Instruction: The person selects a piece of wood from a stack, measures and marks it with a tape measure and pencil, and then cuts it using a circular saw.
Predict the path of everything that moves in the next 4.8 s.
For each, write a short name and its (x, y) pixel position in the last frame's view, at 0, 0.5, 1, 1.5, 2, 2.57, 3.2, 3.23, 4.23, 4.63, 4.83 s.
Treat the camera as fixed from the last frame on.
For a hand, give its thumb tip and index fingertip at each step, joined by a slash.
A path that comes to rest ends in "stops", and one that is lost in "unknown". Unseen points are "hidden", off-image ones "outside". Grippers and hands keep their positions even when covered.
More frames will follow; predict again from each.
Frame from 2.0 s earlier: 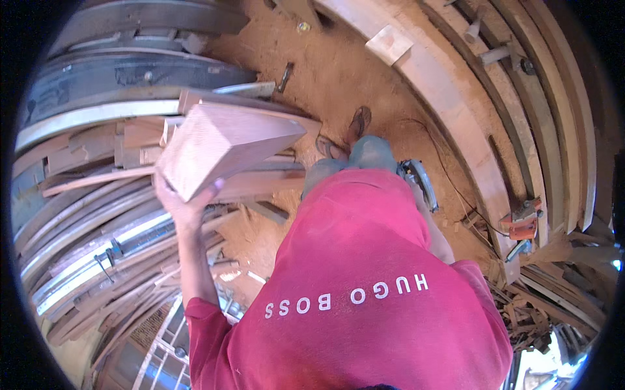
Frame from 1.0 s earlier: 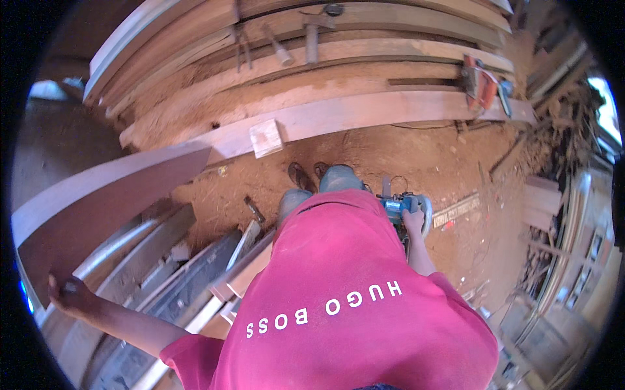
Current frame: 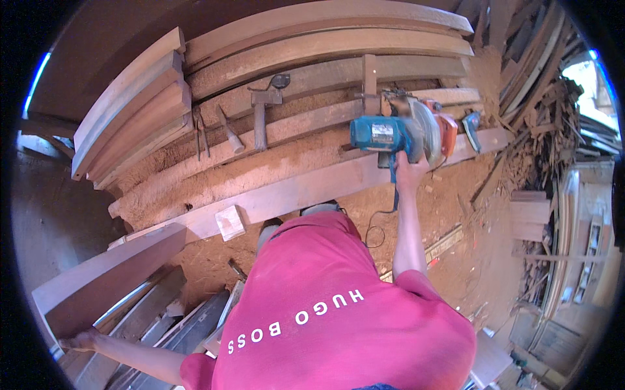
thick wooden beam with one grey weathered face: (107, 278) (131, 305) (128, 300) (126, 294) (123, 295) (97, 229) (110, 269) (133, 243) (175, 249) (166, 250) (165, 244)
blue circular saw: (395, 135) (389, 74) stops
left hand: (65, 346)/(53, 322) (97, 380)/(85, 357) (83, 365)/(78, 347) (74, 351)/(71, 333) (75, 341)/(74, 322) (29, 243)/(37, 214) (179, 236)/(191, 214) (180, 236)/(191, 212) (159, 249)/(172, 241) (159, 256)/(164, 266) (165, 253)/(177, 249)
right hand: (402, 151)/(404, 148) (392, 86)/(399, 80) (394, 88)/(398, 81) (395, 89)/(401, 77) (432, 70)/(441, 63) unknown

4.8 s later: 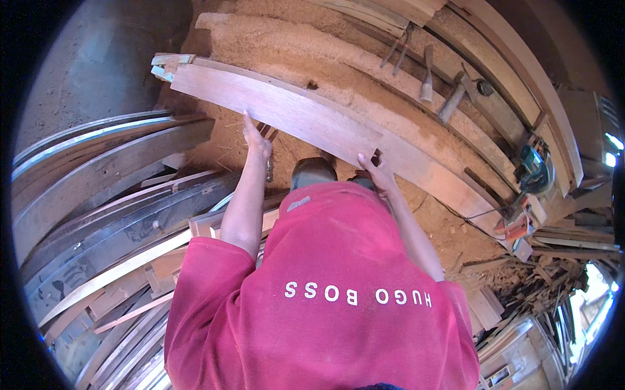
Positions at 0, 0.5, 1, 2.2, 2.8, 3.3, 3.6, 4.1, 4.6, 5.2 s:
thick wooden beam with one grey weathered face: (278, 110) (273, 107) (280, 110) (281, 105) (285, 106) (285, 106) (285, 106) (285, 106) (285, 106) (254, 87)
black tape measure with yellow blade: (484, 88) (484, 88) (484, 88) (484, 88) (484, 88) (477, 86) (501, 89) (393, 179) (299, 168) (168, 91)
left hand: (246, 111)/(255, 115) (248, 110)/(269, 101) (267, 106)/(293, 100) (283, 107)/(285, 108) (278, 149)/(271, 147) (304, 209)/(297, 208) (343, 174)/(330, 163) (395, 179)/(386, 150) (304, 161)/(301, 162) (177, 84)/(176, 89)
right hand: (359, 155)/(368, 147) (363, 146)/(364, 142) (377, 139)/(358, 154) (381, 138)/(360, 152) (441, 112)/(442, 109) (474, 93)/(486, 82) (489, 86)/(504, 88) (392, 186)/(384, 160) (372, 136)/(369, 120) (333, 152)/(344, 118)

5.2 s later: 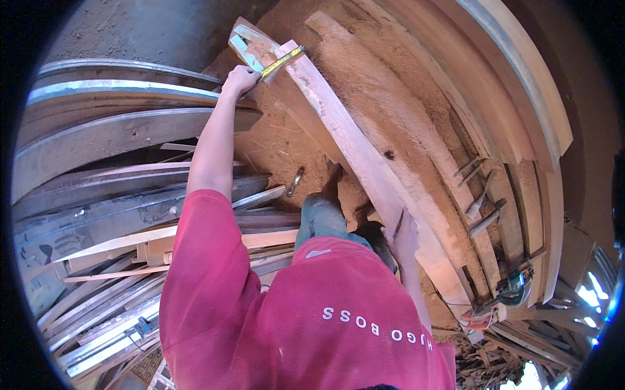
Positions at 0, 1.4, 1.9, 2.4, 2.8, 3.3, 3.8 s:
thick wooden beam with one grey weathered face: (349, 136) (347, 132) (373, 161) (392, 194) (392, 194) (392, 194) (375, 176)
black tape measure with yellow blade: (251, 76) (253, 73) (394, 209) (487, 247) (513, 226) (518, 238) (515, 247)
left hand: (262, 73)/(256, 75) (266, 70)/(262, 73) (386, 185)/(387, 187) (408, 251)/(404, 237) (375, 253)/(366, 244) (366, 258)/(355, 249) (362, 143)/(319, 143)
right hand: (385, 229)/(408, 207) (382, 230)/(406, 208) (407, 218)/(407, 202) (490, 235)/(487, 233) (503, 221)/(516, 220) (507, 226)/(519, 229) (454, 247)/(455, 239)

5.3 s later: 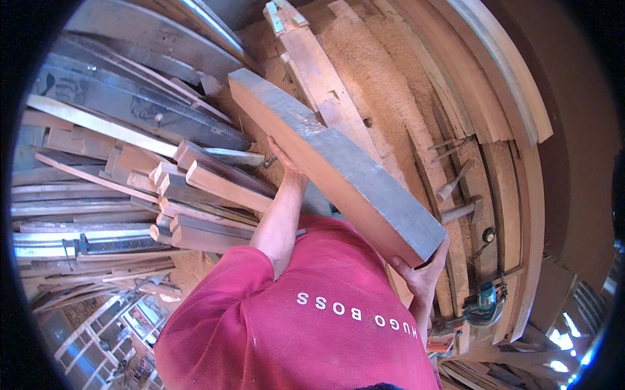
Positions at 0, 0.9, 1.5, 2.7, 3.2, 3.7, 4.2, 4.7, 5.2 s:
thick wooden beam with one grey weathered face: (337, 166) (264, 127) (206, 95) (213, 99) stops
reddish wooden beam: (213, 234) (213, 234) (213, 234) (213, 234) (213, 234) (213, 234) (213, 234) (201, 224) (203, 221)
left hand: (267, 136)/(290, 120) (260, 132)/(275, 122) (252, 216)/(264, 219) (250, 197)/(255, 201) (253, 221)/(251, 220) (244, 244)/(244, 244) (220, 234)/(215, 232) (194, 227)/(181, 220) (195, 226)/(182, 215)
right hand: (391, 258)/(430, 223) (211, 121)/(199, 85) (198, 98)/(186, 84) (265, 137)/(256, 130) (327, 167)/(322, 161) (337, 190)/(335, 186) (323, 196)/(323, 191) (338, 235)/(339, 228) (309, 258)/(315, 253)

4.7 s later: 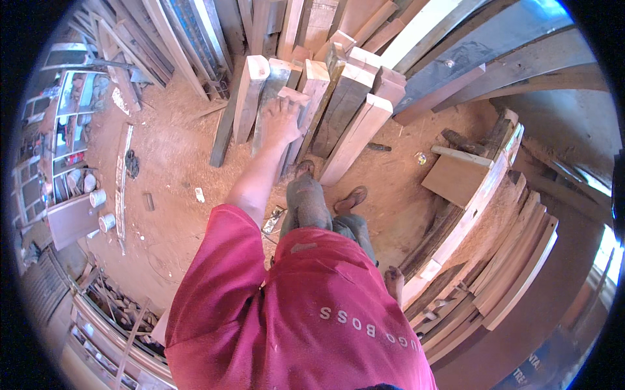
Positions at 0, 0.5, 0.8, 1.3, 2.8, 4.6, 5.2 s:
reddish wooden beam: (290, 122) (293, 121) (293, 124) (273, 133) (258, 191) (290, 220) (417, 280)
left hand: (303, 128)/(297, 103) (299, 125)/(300, 98) (299, 124)/(299, 97) (280, 125)/(280, 98) (252, 202)/(258, 179) (289, 268)/(315, 247) (437, 368)/(492, 358)
right hand: (388, 271)/(390, 266) (377, 276)/(378, 274) (386, 258)/(389, 251) (368, 277)/(373, 271) (366, 262)/(370, 255) (345, 271)/(357, 245) (423, 339)/(468, 324)

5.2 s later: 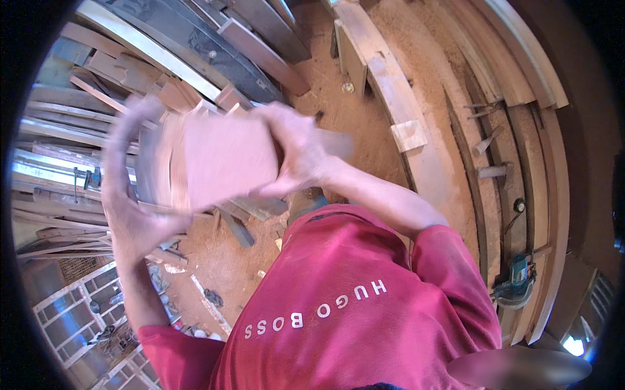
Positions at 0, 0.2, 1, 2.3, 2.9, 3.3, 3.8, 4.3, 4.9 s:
reddish wooden beam: (234, 158) (327, 43) (428, 118) (384, 72) (390, 75) (387, 74) (389, 77) (373, 65) (380, 82)
small square wooden block: (409, 136) (409, 136) (409, 136) (409, 136) (420, 163) (451, 216) (453, 219) (453, 213) (453, 213)
left hand: (201, 194)/(147, 118) (298, 157)/(232, 112) (399, 113)/(440, 91) (357, 68)/(397, 64) (375, 88)/(414, 95) (374, 93)/(412, 98) (378, 103)/(403, 91) (389, 100)/(372, 107) (400, 123)/(379, 122)
right hand: (248, 188)/(253, 116) (322, 98)/(387, 24) (495, 205)/(491, 203) (394, 160)/(417, 164) (410, 183)/(430, 174) (424, 203)/(449, 206) (448, 217)/(459, 221) (471, 241)/(476, 241) (474, 219)/(479, 215)

